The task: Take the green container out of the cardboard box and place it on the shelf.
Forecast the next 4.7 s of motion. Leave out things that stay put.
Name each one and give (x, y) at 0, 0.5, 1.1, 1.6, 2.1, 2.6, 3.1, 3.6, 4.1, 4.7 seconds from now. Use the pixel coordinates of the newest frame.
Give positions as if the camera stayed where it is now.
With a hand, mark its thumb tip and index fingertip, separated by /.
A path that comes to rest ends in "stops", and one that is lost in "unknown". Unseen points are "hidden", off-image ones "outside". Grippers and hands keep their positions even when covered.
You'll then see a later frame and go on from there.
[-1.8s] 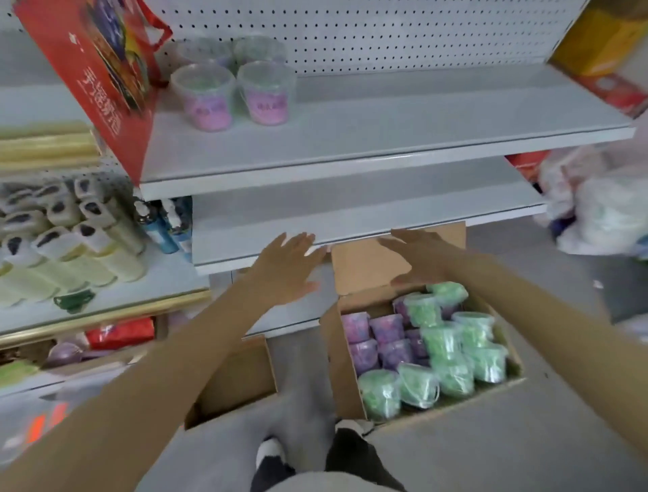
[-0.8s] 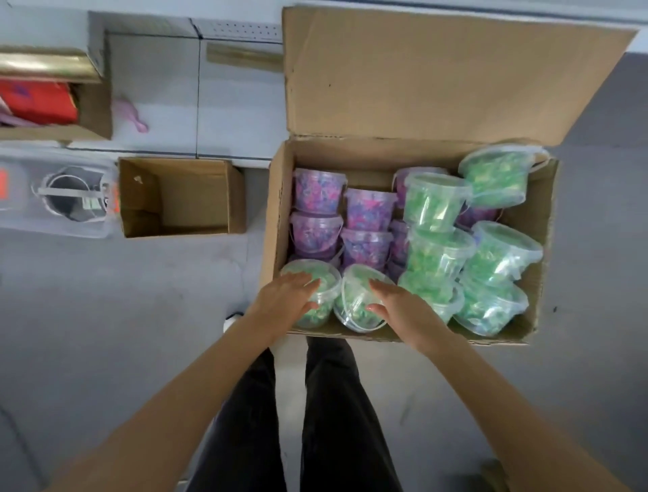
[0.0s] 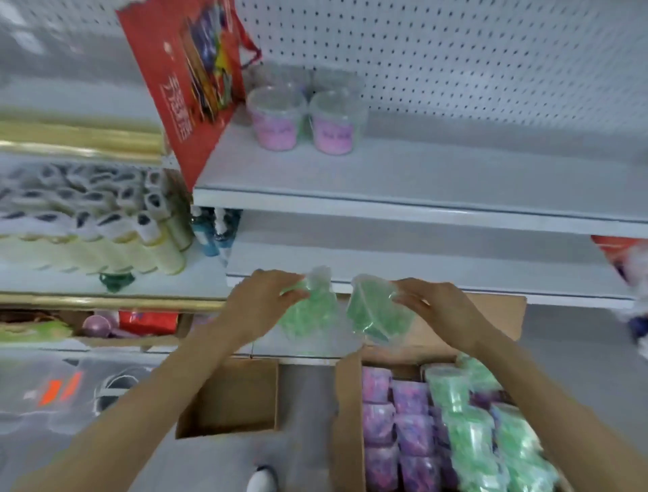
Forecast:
clear tub of green pods: (309, 307) (247, 179) (265, 153) (267, 154) (272, 156) (280, 156) (275, 151) (268, 151) (271, 154) (275, 156)
clear tub of green pods: (379, 309) (345, 179) (341, 159) (334, 159) (339, 161) (338, 160) (345, 159) (344, 159) (346, 158) (340, 162)
left hand: (310, 289)/(306, 277) (245, 145)/(208, 159) (264, 158)/(264, 155) (263, 162)/(271, 131) (261, 158)/(272, 131) (279, 163)/(290, 130) (269, 138)/(272, 120) (265, 136)/(273, 110) (270, 126)/(274, 111) (275, 162)/(286, 130)
right hand: (393, 298)/(386, 288) (356, 153)/(354, 153) (349, 185)/(340, 160) (311, 163)/(332, 157) (318, 148)/(329, 128) (322, 161)/(329, 134) (339, 169)/(332, 140) (343, 154)/(340, 124) (346, 157)/(340, 134) (349, 171)/(330, 145)

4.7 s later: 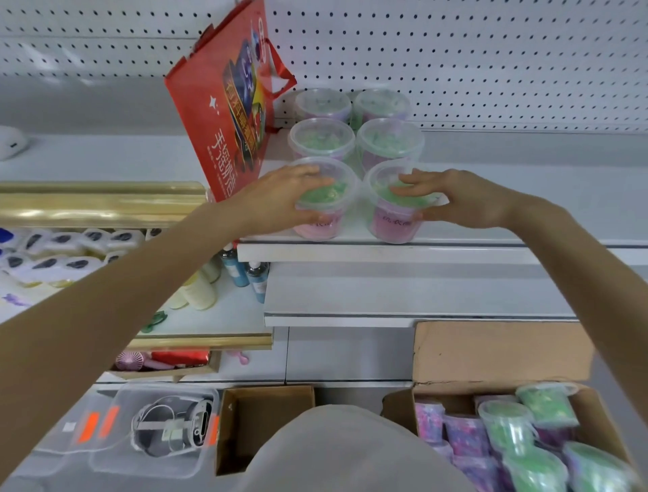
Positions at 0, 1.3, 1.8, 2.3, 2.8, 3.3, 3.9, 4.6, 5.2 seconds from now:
clear tub of green pods: (535, 472) (535, 472) (535, 472) (535, 472) (535, 480) (636, 399) (504, 204) (503, 198) (491, 189)
clear tub of green pods: (597, 469) (597, 469) (597, 469) (597, 469) (605, 475) outside (599, 206) (580, 201) (585, 192)
left hand: (330, 213)/(338, 173) (418, 311)/(427, 254) (483, 446)/(473, 392) outside/(550, 458) (559, 480)/(541, 465) outside (524, 225)/(534, 211) (573, 208)/(505, 200) (549, 176)/(495, 177)
right hand: (416, 217)/(390, 186) (492, 343)/(504, 280) (593, 485)/(587, 433) outside/(610, 457) (632, 488)/(624, 477) outside (634, 214)/(626, 218) (584, 202)/(584, 176) (600, 206)/(574, 173)

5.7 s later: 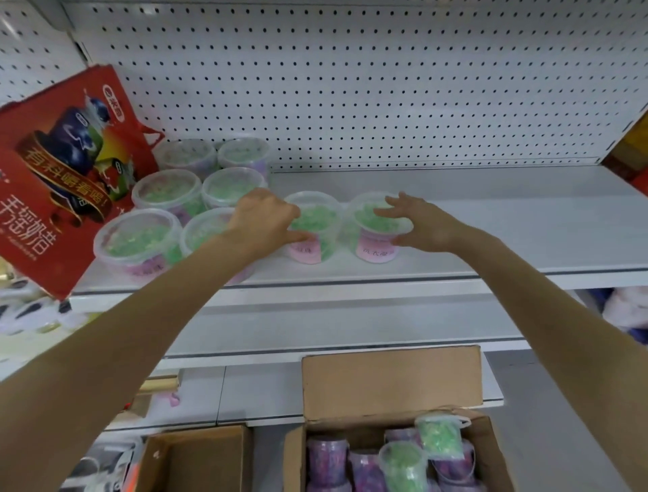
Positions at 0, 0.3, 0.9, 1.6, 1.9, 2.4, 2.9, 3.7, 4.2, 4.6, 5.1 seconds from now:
clear tub of green pods: (311, 227) (309, 226) (313, 213) (313, 169) (309, 165) stops
clear tub of green pods: (376, 227) (375, 226) (375, 217) (364, 168) stops
left hand: (312, 230)/(293, 209) (300, 236)/(299, 208) (306, 224)/(311, 199) (309, 173)/(303, 162) (307, 167)/(297, 159) (307, 168)/(296, 161) (307, 170)/(295, 164) (355, 250)/(346, 210) (445, 467)/(427, 418) outside outside
right hand: (388, 240)/(374, 206) (373, 241)/(370, 208) (382, 229)/(375, 200) (364, 172)/(364, 153) (360, 167)/(361, 150) (358, 165)/(359, 150) (357, 167)/(358, 153) (422, 247)/(423, 203) (499, 456)/(483, 403) outside outside

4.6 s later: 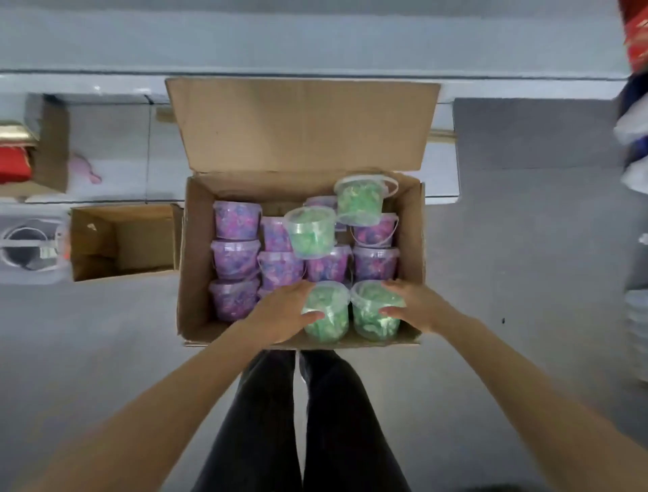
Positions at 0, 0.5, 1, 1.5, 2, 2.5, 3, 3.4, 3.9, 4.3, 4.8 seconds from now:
clear tub of green pods: (326, 310) (324, 309) (318, 309) outside hidden hidden outside outside outside outside outside
clear tub of green pods: (377, 309) (376, 306) (370, 304) hidden hidden hidden outside outside outside outside outside
left hand: (324, 313)/(315, 282) (322, 312)/(325, 291) (317, 308)/(315, 294) unknown
right hand: (379, 311)/(381, 280) (377, 305)/(374, 288) (372, 297)/(378, 289) unknown

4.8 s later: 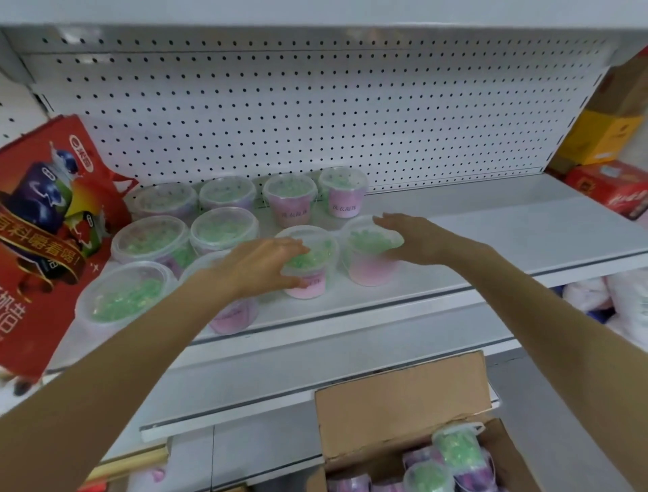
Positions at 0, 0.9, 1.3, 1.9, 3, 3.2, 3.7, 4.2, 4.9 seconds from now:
clear tub of green pods: (307, 262) (309, 245) (302, 236) (301, 235) (291, 229) stops
clear tub of green pods: (371, 251) (363, 233) (361, 232) (356, 229) (351, 223) stops
clear tub of green pods: (428, 479) (428, 479) (428, 479) (428, 479) (428, 479) (428, 479) (428, 479) (428, 479) outside
left hand: (307, 279)/(311, 243) (314, 255)/(311, 222) (308, 247)/(308, 215) (303, 244)/(306, 215) (329, 253)/(322, 222) (370, 297)/(361, 257) (441, 394)/(425, 355) outside/(429, 462) outside/(428, 474)
right hand: (378, 256)/(371, 215) (363, 242)/(359, 216) (366, 239)/(359, 212) (357, 236)/(353, 211) (367, 243)/(359, 203) (423, 278)/(406, 228) (504, 427)/(473, 379) (476, 464)/(461, 424) (466, 456)/(458, 426)

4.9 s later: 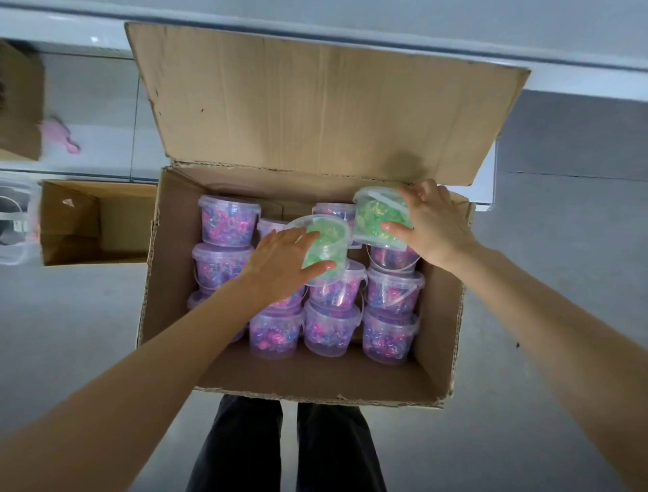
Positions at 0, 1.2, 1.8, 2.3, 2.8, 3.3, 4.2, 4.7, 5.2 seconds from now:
clear tub of green pods: (320, 248) (224, 199) hidden hidden hidden hidden hidden hidden hidden
clear tub of green pods: (383, 216) (356, 174) hidden hidden hidden hidden hidden hidden hidden
left hand: (333, 261)/(319, 226) (198, 194)/(203, 143) unknown
right hand: (382, 222)/(398, 186) (386, 169)/(373, 98) unknown

